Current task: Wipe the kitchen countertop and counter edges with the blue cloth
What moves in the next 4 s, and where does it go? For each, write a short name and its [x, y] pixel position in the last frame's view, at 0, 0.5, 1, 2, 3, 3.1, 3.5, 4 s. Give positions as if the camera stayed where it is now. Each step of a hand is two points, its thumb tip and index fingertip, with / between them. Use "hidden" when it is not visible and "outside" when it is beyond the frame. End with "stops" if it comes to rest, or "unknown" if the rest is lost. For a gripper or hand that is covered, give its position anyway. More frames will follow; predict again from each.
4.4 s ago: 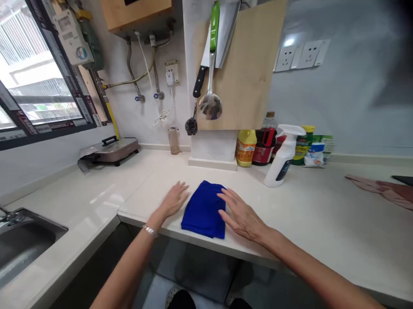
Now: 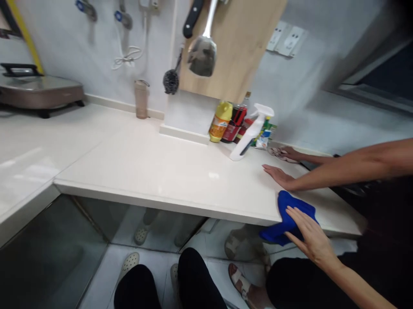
blue cloth: [288, 220] [237, 212] [180, 208] [22, 204] outside outside outside [17, 207]
right hand: [287, 230]/[289, 212] [238, 224]/[237, 206] [180, 218]/[172, 198] [22, 214]/[3, 205] [109, 203]/[99, 191] [129, 199]/[125, 187] [123, 201]/[118, 188] [124, 198]/[119, 186]

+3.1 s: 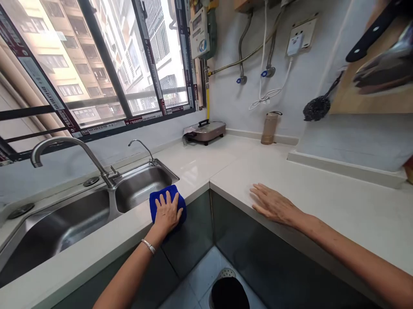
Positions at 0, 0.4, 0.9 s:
blue cloth: [168, 208] [186, 194] [199, 183]
left hand: [180, 207]/[175, 193] [198, 188]/[192, 178] [204, 170]/[198, 165]

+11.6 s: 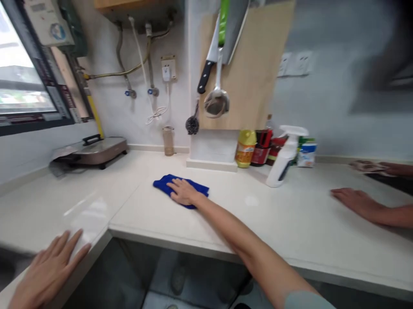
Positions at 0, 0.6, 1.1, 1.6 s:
blue cloth: [181, 191] [221, 220] [251, 255] [173, 236]
left hand: [76, 267]/[85, 248] [83, 250]/[78, 235] [85, 251]/[77, 236] [89, 250]/[80, 237]
right hand: [169, 195]/[167, 185] [206, 225]/[201, 210] [234, 263]/[220, 235] [155, 249]/[154, 222]

